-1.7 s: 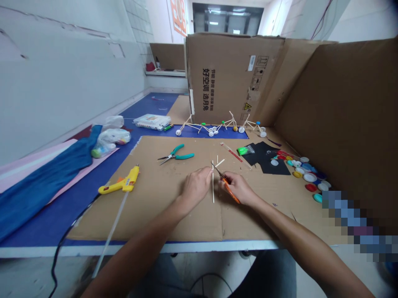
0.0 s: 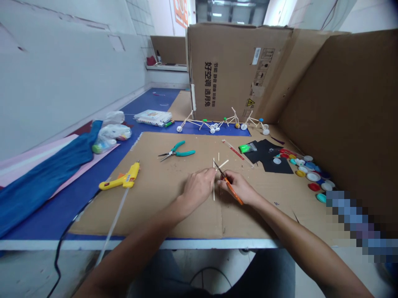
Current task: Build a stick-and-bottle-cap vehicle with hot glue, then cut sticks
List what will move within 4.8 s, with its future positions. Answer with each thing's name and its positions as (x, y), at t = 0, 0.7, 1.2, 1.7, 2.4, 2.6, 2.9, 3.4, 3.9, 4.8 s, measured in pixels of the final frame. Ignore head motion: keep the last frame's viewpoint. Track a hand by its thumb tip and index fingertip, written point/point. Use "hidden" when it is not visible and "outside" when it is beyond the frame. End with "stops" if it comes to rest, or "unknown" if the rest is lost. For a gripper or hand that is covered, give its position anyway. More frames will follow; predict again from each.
right hand: (218, 184)/(223, 184) (222, 185)/(224, 187) (222, 182)/(224, 184) (223, 184)/(224, 186) (221, 183)/(223, 184) (217, 183)/(222, 184) (216, 183)/(222, 183) (220, 183)/(224, 185) (223, 184)/(226, 187) (226, 184)/(230, 186)

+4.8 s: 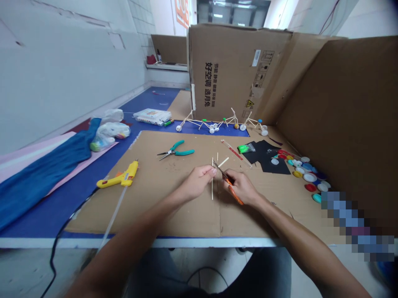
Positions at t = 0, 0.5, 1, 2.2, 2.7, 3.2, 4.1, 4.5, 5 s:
orange-handled scissors: (228, 183) (227, 181) (230, 182) (233, 179) (241, 175) (251, 177) stops
long wooden stick: (209, 174) (208, 173) (209, 174) (203, 178) (205, 182) (211, 183) (209, 181) (205, 189) (207, 187)
left hand: (216, 170)/(213, 179) (213, 170)/(212, 176) (217, 170)/(212, 180) (213, 168)/(213, 176) (214, 170)/(216, 177) (216, 181)/(213, 188) (216, 176)/(215, 185) (219, 176)/(215, 184) (220, 172)/(216, 174)
right hand: (225, 184)/(228, 185) (224, 182)/(227, 183) (226, 184)/(229, 185) (226, 185)/(228, 180) (242, 177)/(241, 171) (223, 178)/(219, 177) (221, 175)/(219, 176) stops

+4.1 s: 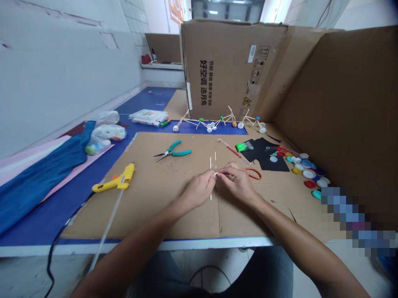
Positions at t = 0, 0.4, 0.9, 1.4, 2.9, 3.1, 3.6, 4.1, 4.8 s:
long wooden stick: (206, 181) (202, 189) (205, 188) (205, 190) (208, 194) (207, 194) (201, 197) (205, 163) (203, 152)
short wooden stick piece: hidden (218, 178) (217, 174) (217, 174) (216, 176) (216, 176) hidden hidden (211, 170)
left hand: (213, 176)/(213, 185) (216, 176)/(213, 184) (217, 172)/(214, 174) (220, 176)/(217, 178) (220, 175)/(216, 181) (220, 176)/(217, 181) (216, 183)/(216, 186) (220, 172)/(220, 171) (214, 166)/(212, 171)
right hand: (219, 175)/(216, 176) (216, 176)/(217, 176) (217, 177)/(215, 174) (216, 179)/(216, 178) (217, 174)/(216, 175) (218, 174)/(217, 175) (215, 180)/(218, 183) (229, 160)/(229, 163) (214, 177)/(215, 173)

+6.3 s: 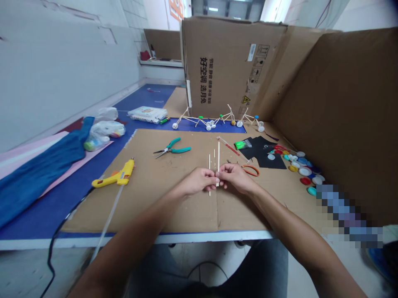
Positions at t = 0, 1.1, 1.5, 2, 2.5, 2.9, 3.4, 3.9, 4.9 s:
orange-handled scissors: (246, 173) (246, 173) (246, 173) (246, 173) (238, 174) (240, 172) (212, 186) (205, 187) (210, 185)
short wooden stick piece: (218, 179) (219, 175) (219, 176) (214, 172) (212, 169) (212, 169) (212, 172) stops
left hand: (221, 181)/(218, 184) (222, 176)/(220, 181) (222, 175)/(218, 180) (218, 171)/(214, 177) (217, 170)/(211, 175) (216, 171)/(210, 175) (216, 173)/(212, 177) stops
right hand: (214, 175)/(219, 177) (217, 169)/(222, 173) (216, 168)/(221, 172) (236, 165)/(235, 160) (243, 176)/(241, 170) (242, 171)/(244, 161) (224, 188)/(225, 182) (218, 183)/(224, 182) (219, 184)/(223, 183)

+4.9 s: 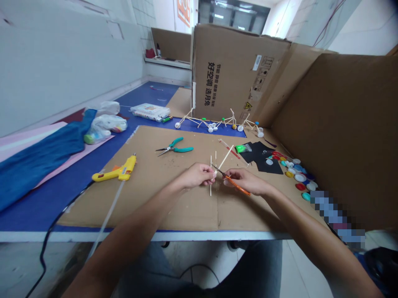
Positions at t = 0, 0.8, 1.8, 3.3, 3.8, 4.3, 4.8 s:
orange-handled scissors: (230, 180) (230, 180) (232, 177) (240, 171) (243, 173) (242, 174) (239, 173)
short wooden stick piece: (215, 175) (215, 175) (212, 174) hidden (209, 183) (209, 183) hidden
left hand: (219, 176)/(213, 179) (219, 176)/(213, 179) (216, 174)/(211, 178) (212, 172)/(210, 178) (213, 170)/(211, 176) (210, 161)/(213, 168) (212, 171)/(214, 174)

